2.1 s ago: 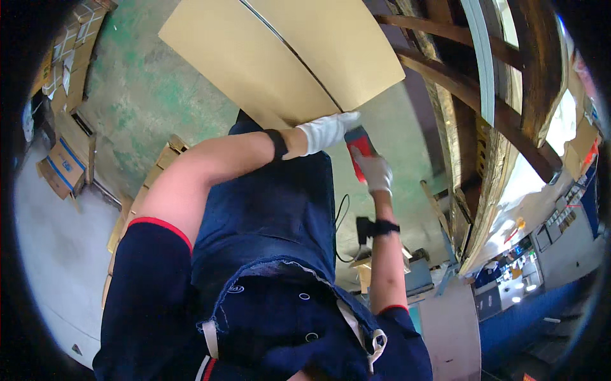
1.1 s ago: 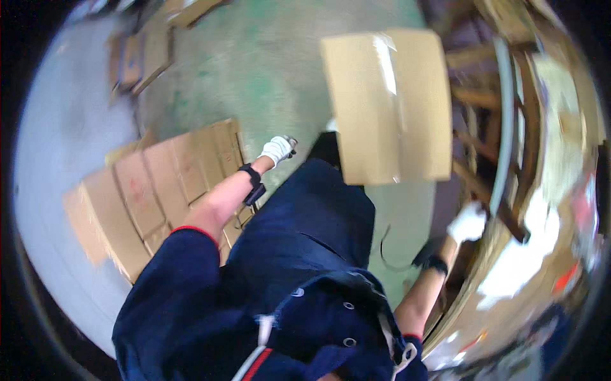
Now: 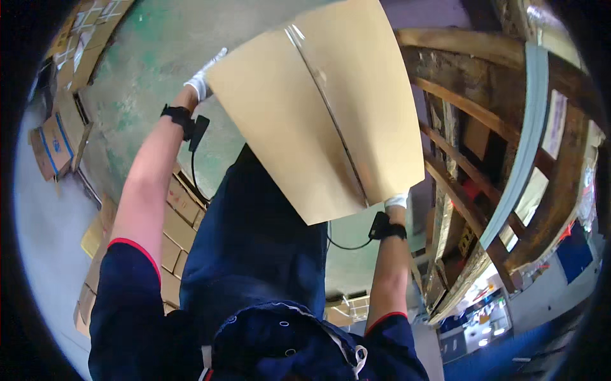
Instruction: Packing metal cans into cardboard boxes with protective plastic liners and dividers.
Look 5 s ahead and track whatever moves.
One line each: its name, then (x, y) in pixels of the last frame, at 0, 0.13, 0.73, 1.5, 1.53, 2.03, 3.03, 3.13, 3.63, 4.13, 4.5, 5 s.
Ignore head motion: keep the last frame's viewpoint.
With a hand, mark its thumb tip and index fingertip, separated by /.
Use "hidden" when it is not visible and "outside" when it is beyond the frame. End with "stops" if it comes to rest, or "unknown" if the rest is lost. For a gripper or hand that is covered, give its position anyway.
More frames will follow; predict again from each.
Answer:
taped cardboard box: (320, 114) (318, 117) (304, 193) (423, 271) (422, 273) (423, 291) (317, 354) (309, 357) (264, 362) (224, 377) (208, 364) (207, 363)
left hand: (213, 80)/(227, 67) (234, 64)/(245, 55) (139, 172)/(150, 165) (481, 198)/(470, 195) (482, 205)/(471, 202) (481, 241)/(470, 240) (335, 348)/(329, 347) (324, 351)/(318, 350) (259, 358)/(255, 357) (197, 367)/(194, 369) (225, 362)/(204, 361) (220, 360)/(205, 360)
right hand: (402, 182)/(394, 172) (400, 181)/(395, 172) (413, 215)/(411, 204) (383, 326)/(386, 324) (381, 326)/(383, 324) (368, 332)/(371, 330) (294, 360)/(294, 358) (290, 362)/(290, 359) (270, 352)/(261, 347) (263, 374)/(255, 371) (229, 362)/(221, 357) (234, 363)/(224, 354)

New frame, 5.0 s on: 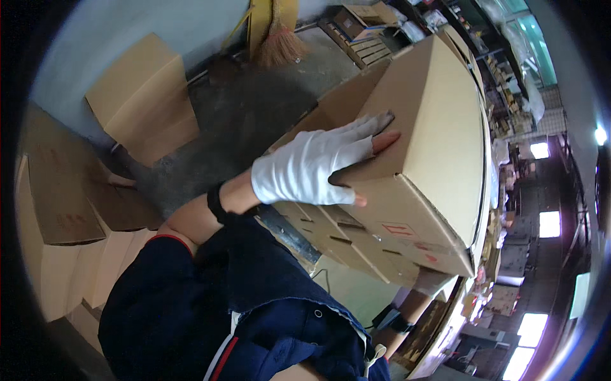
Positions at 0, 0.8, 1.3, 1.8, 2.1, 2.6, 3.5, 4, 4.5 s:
taped cardboard box: (420, 157) (414, 123) (436, 166) (412, 120) stops
open cardboard box: (55, 219) (55, 219) (55, 219) (55, 219) (55, 219) (55, 219) (53, 193) (80, 277) (198, 340)
open cardboard box: (110, 252) (110, 252) (110, 252) (110, 252) (110, 252) (110, 252) (110, 252) (81, 214) (75, 204)
left hand: (366, 212)/(385, 133) (343, 54)/(349, 40) (348, 77)/(342, 76) (332, 103)/(313, 97) (195, 215)/(188, 211) (114, 254)/(113, 255) (114, 297)/(117, 293) (106, 350)/(110, 334) (182, 315)/(181, 320)
right hand: (460, 261)/(452, 243) (460, 231)/(451, 211) (459, 244)/(467, 235) (443, 222)/(461, 224) (383, 220)/(372, 198) (111, 179)/(113, 183) unknown

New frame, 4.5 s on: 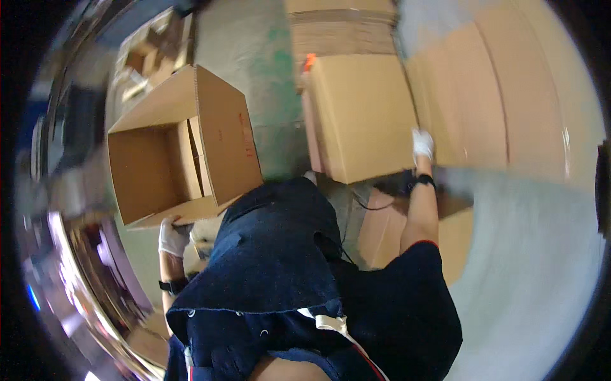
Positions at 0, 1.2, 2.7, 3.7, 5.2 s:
open cardboard box: (181, 148) (115, 232) (131, 327) (150, 323) (147, 352)
open cardboard box: (363, 114) (221, 71) hidden hidden (126, 326)
left hand: (190, 220)/(187, 213) (152, 237)/(153, 234) (141, 324)/(145, 323) outside/(197, 380) (162, 376)/(163, 375)
right hand: (417, 129)/(420, 130) (220, 83)/(229, 71) (114, 306)/(119, 301) (135, 313)/(134, 309) (160, 380)/(160, 379)

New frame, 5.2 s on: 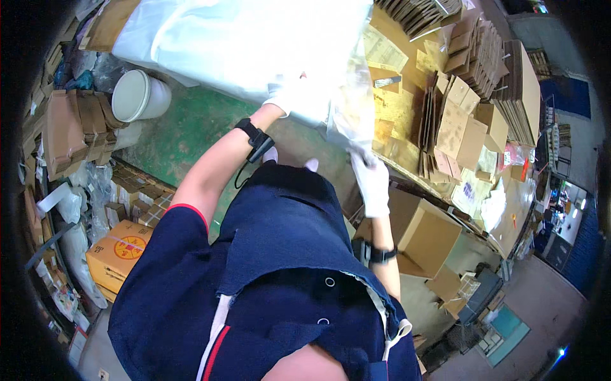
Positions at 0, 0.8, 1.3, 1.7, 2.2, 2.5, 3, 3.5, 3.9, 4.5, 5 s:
translucent plastic liner bag: (248, 48) (253, 30) (244, 35) (245, 37) (249, 39) (246, 38) (253, 36) (270, 37) (244, 35) (269, 39) (381, 155)
left hand: (308, 78)/(304, 78) (316, 78)/(312, 73) (303, 67)/(300, 67) (303, 68)/(302, 68) (318, 50)/(313, 51) (319, 48)/(315, 50) (292, 26)/(295, 36) (227, 93)/(215, 71) (166, 189)/(158, 162) (136, 178)/(132, 163) (355, 159)/(358, 148)
right hand: (355, 156)/(354, 146) (322, 109)/(316, 101) (306, 83)/(307, 91) (318, 60)/(321, 63) (315, 66)/(317, 67) (312, 64)/(319, 67) (323, 71)/(323, 76) (368, 3)/(357, 14) outside (457, 51)/(460, 37) (422, 219)/(416, 200)

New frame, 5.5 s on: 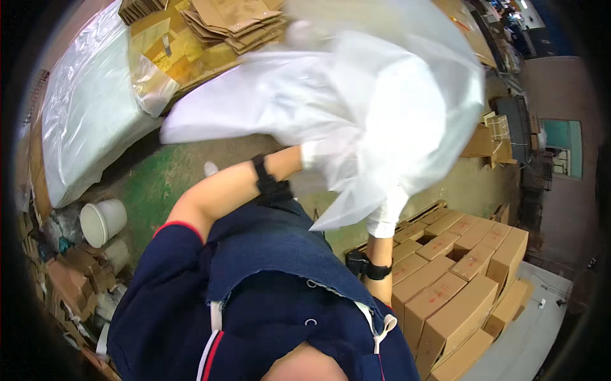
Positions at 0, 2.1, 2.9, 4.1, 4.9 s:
translucent plastic liner bag: (363, 110) (382, 106) (364, 118) (335, 117) (345, 128)
left hand: (351, 162)/(354, 157) (303, 93)/(288, 89) (366, 173)/(363, 177) (338, 176)/(321, 171) (313, 176)/(310, 176)
right hand: (376, 176)/(377, 179) (376, 75)/(371, 51) (322, 58)/(317, 51) (298, 72)/(299, 64) (304, 73)/(299, 70)

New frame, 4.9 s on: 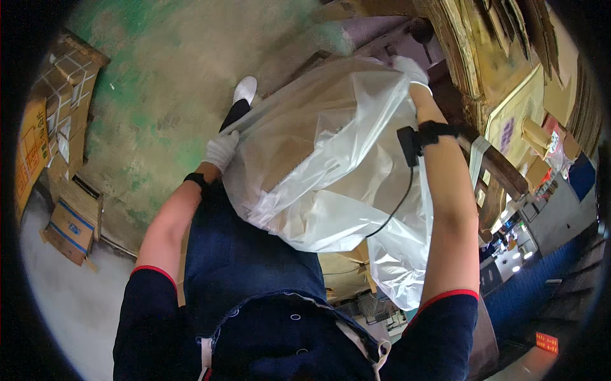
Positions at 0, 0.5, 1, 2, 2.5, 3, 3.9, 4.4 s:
open cardboard box: (315, 157) (315, 157) (317, 172) (343, 175) stops
translucent plastic liner bag: (325, 157) (358, 176) (349, 190) (363, 195) (362, 196) (346, 194) (358, 180) (356, 177)
left hand: (240, 139)/(239, 133) (274, 93)/(272, 77) (276, 98)/(296, 61) (307, 77)/(317, 48) (304, 69)/(316, 39) (296, 61)/(307, 38) (354, 3)/(335, 11) (324, 29)/(316, 27)
right hand: (392, 69)/(394, 60) (395, 167)/(399, 155) (425, 207)/(425, 195) (349, 267)/(359, 257) (357, 269)/(363, 262) (328, 271)/(328, 270) (427, 212)/(419, 197) (416, 222)/(409, 210)

